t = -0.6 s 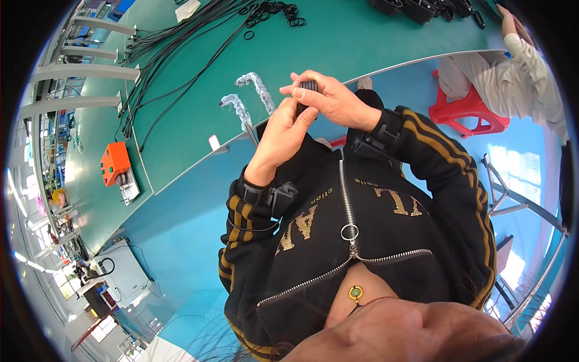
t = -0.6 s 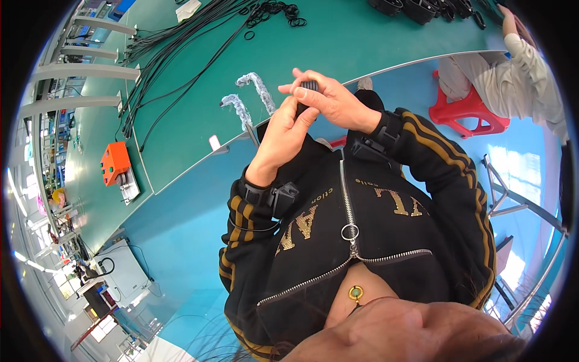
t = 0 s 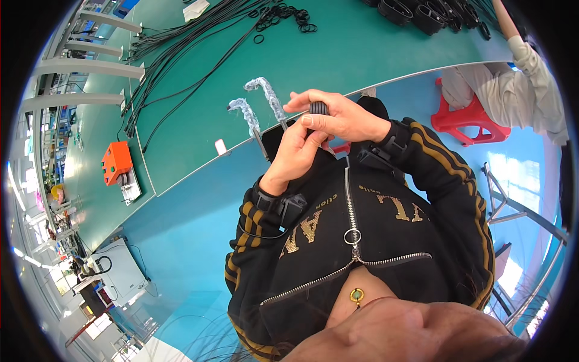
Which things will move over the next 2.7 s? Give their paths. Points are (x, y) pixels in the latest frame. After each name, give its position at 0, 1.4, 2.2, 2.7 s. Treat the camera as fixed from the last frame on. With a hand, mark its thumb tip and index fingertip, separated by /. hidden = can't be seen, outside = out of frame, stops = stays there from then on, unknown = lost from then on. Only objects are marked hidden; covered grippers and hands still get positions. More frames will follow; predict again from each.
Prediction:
coiled black cable: (318, 114) (254, 98) (312, 116) (293, 103)
left hand: (325, 128)/(329, 128) (253, 99)/(265, 103) (310, 121)/(314, 132) (296, 112)/(305, 116)
right hand: (303, 119)/(290, 105) (293, 94)/(291, 101) (316, 116)/(298, 102) (306, 90)/(295, 87)

